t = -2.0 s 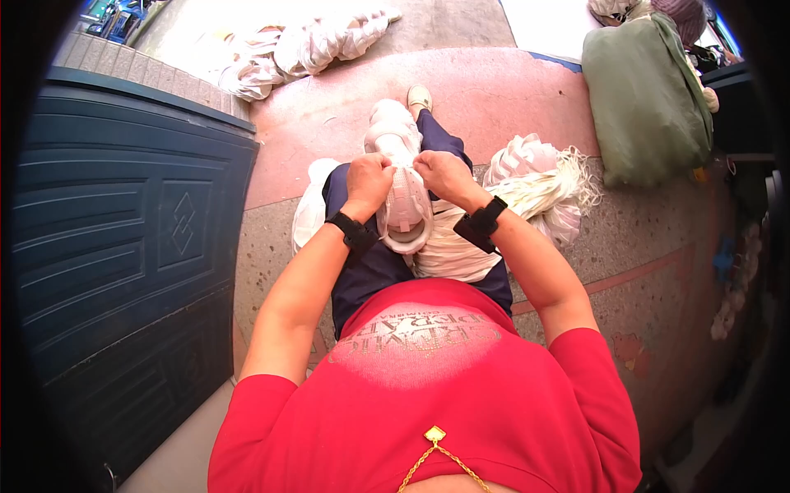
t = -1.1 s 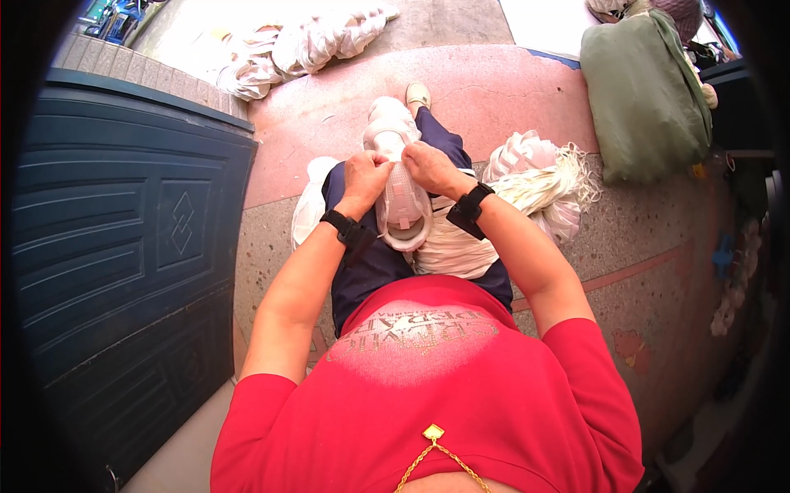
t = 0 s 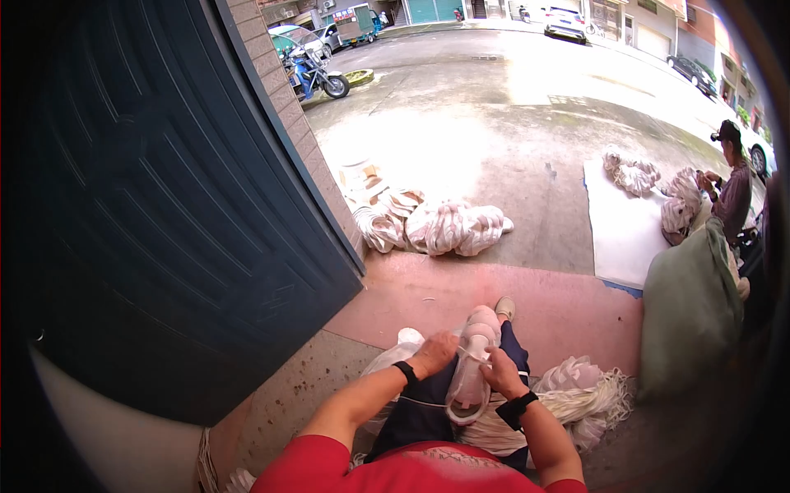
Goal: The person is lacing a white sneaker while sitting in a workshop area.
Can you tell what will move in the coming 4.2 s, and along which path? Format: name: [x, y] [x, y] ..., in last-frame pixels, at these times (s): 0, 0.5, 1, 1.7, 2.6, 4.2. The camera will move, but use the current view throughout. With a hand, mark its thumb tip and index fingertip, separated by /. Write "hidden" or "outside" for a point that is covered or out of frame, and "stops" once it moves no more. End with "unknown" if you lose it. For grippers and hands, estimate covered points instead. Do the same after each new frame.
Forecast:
left hand: [450, 347]/[451, 346] [191, 303]/[194, 300] [380, 322]/[379, 311] [457, 351]/[455, 352] [462, 359]/[459, 355] [463, 361]/[464, 357]
right hand: [483, 365]/[488, 350] [666, 349]/[663, 346] [588, 345]/[585, 339] [492, 355]/[492, 357] [491, 363]/[492, 361] [471, 363]/[472, 361]

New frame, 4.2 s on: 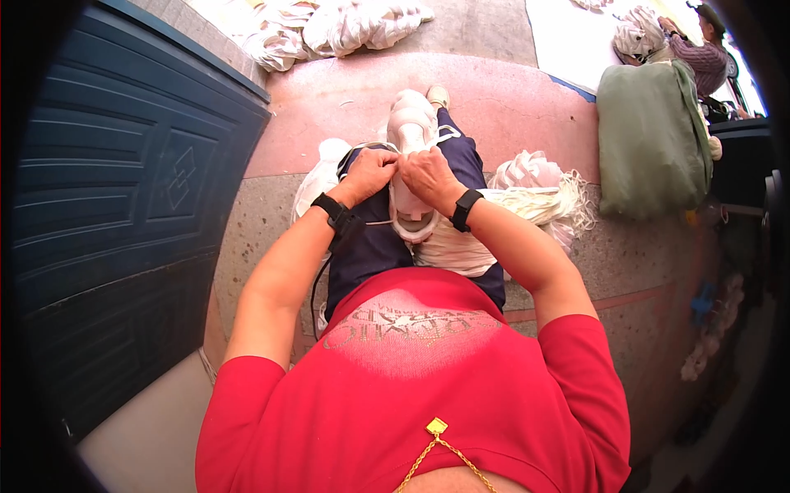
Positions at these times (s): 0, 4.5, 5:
flat cream shoelace: [402, 154] [431, 133] hidden
left hand: [398, 166]/[399, 162] [428, 150]/[422, 146] [395, 146]/[399, 142]

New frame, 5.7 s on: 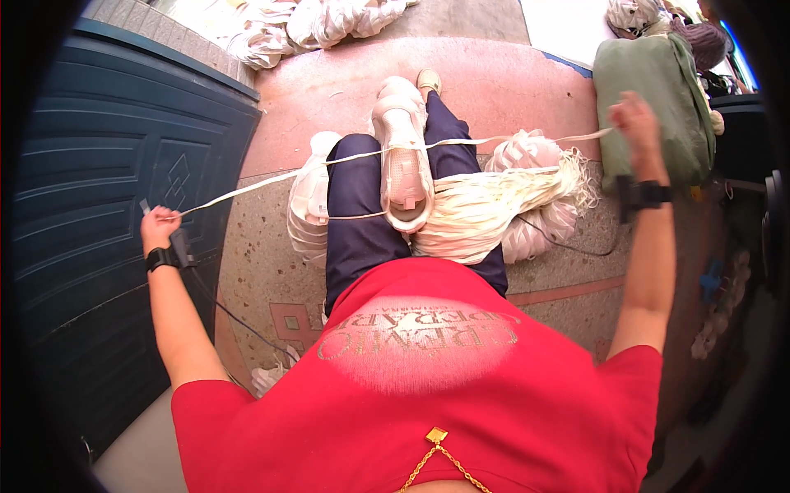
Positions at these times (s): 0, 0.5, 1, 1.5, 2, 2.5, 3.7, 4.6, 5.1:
flat cream shoelace: [405, 147] [405, 146] [398, 147] [403, 147] [405, 146] [412, 145] [425, 149] [402, 144] [415, 144]
left hand: [159, 205]/[156, 211] [379, 158]/[383, 162] [372, 166]/[371, 170] [379, 155]/[374, 161] [394, 164]/[379, 163] [398, 145]/[395, 140] [403, 129]/[395, 109] [373, 136]/[366, 113] [384, 141]/[386, 123]
right hand: [620, 100]/[617, 95] [431, 153]/[433, 157] [418, 155]/[422, 157] [423, 150]/[431, 149] [418, 161]/[433, 158] [430, 160]/[428, 153] unknown

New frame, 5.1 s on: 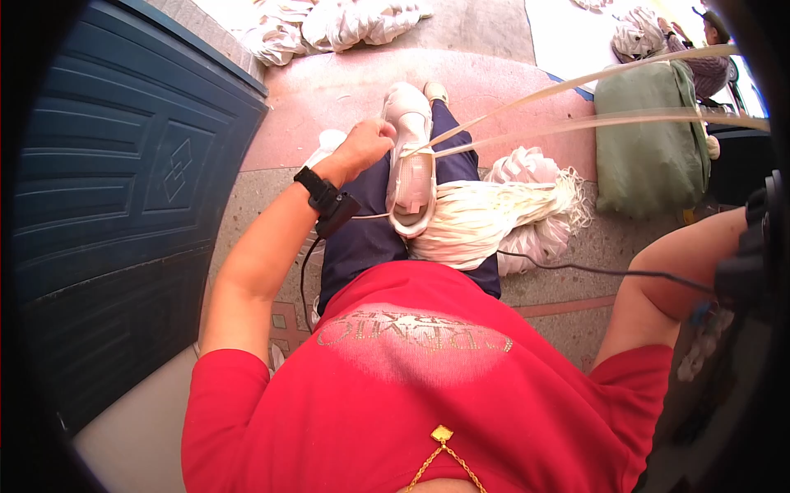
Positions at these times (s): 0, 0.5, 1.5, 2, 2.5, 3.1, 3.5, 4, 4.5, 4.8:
white sneaker: [412, 176] [391, 184] [414, 178] [411, 177] [412, 176] [413, 172] [414, 174] [417, 172] [411, 174] [411, 173]
flat cream shoelace: [420, 150] [392, 156] [412, 156] [405, 158] [411, 156] [413, 153] [421, 154] [425, 139] [440, 150] [414, 153]
left hand: [391, 144]/[393, 128] [352, 105]/[362, 114] [401, 173]/[396, 163] [383, 169]/[385, 177] [394, 167]/[391, 167] [394, 162]/[393, 160] [412, 147]/[403, 144] [426, 136]/[420, 136] [410, 136]/[408, 128] [390, 154]/[397, 135]

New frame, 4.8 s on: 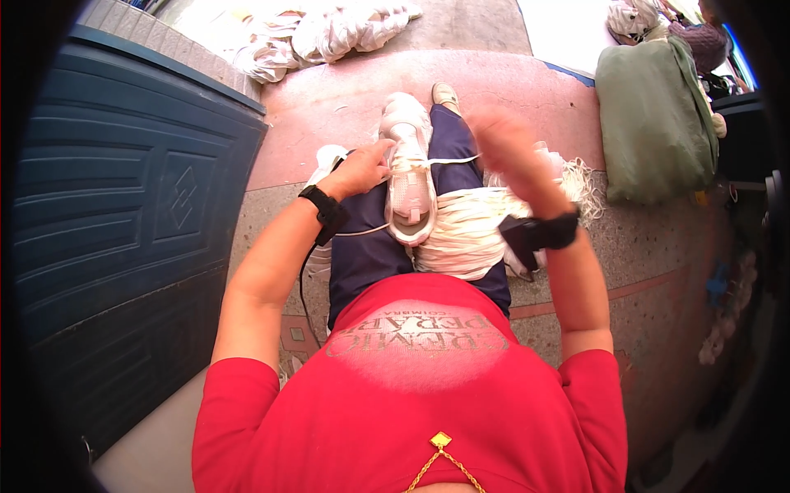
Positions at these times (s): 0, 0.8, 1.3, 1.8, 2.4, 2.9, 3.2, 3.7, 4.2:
left hand: [389, 166]/[394, 146] [379, 150]/[381, 137] [388, 161]/[393, 157] [406, 174]/[407, 175] [171, 130]/[176, 128] [385, 161]/[384, 171] [280, 100]/[290, 102] [241, 121]/[249, 118] [404, 180]/[396, 178]
right hand: [478, 121]/[477, 137] [402, 177]/[403, 179] [744, 132]/[746, 160] [714, 135]/[709, 141] [433, 174]/[438, 171] [433, 196]/[444, 199] [436, 200]/[447, 202] [430, 192]/[432, 189] [436, 187]/[436, 184]

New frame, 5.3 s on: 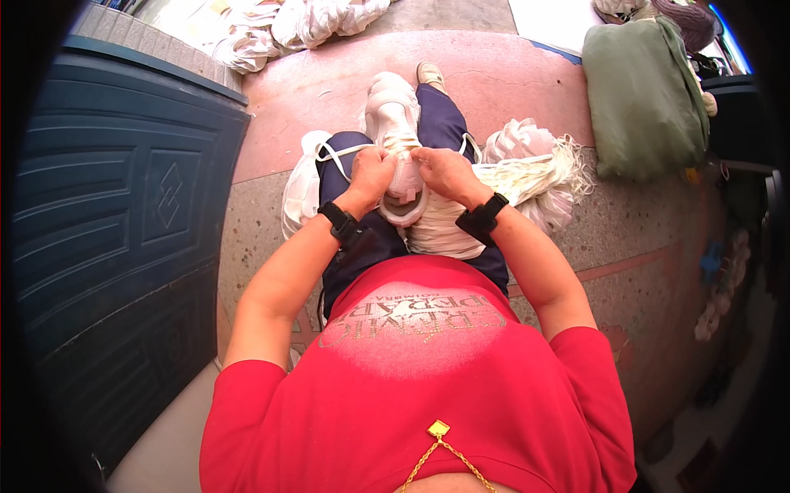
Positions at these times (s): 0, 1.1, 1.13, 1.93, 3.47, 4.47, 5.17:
left hand: [396, 156]/[393, 165] [404, 158]/[397, 141] [404, 157]/[397, 140] [231, 14]/[245, 9] [388, 166]/[394, 163] [396, 170]/[394, 161] [394, 172]/[392, 161]
right hand: [424, 163]/[415, 157] [421, 165]/[417, 164] [420, 164]/[417, 163] [437, 130]/[438, 132] [409, 151]/[404, 143] [405, 154]/[404, 142] [408, 146]/[402, 137]

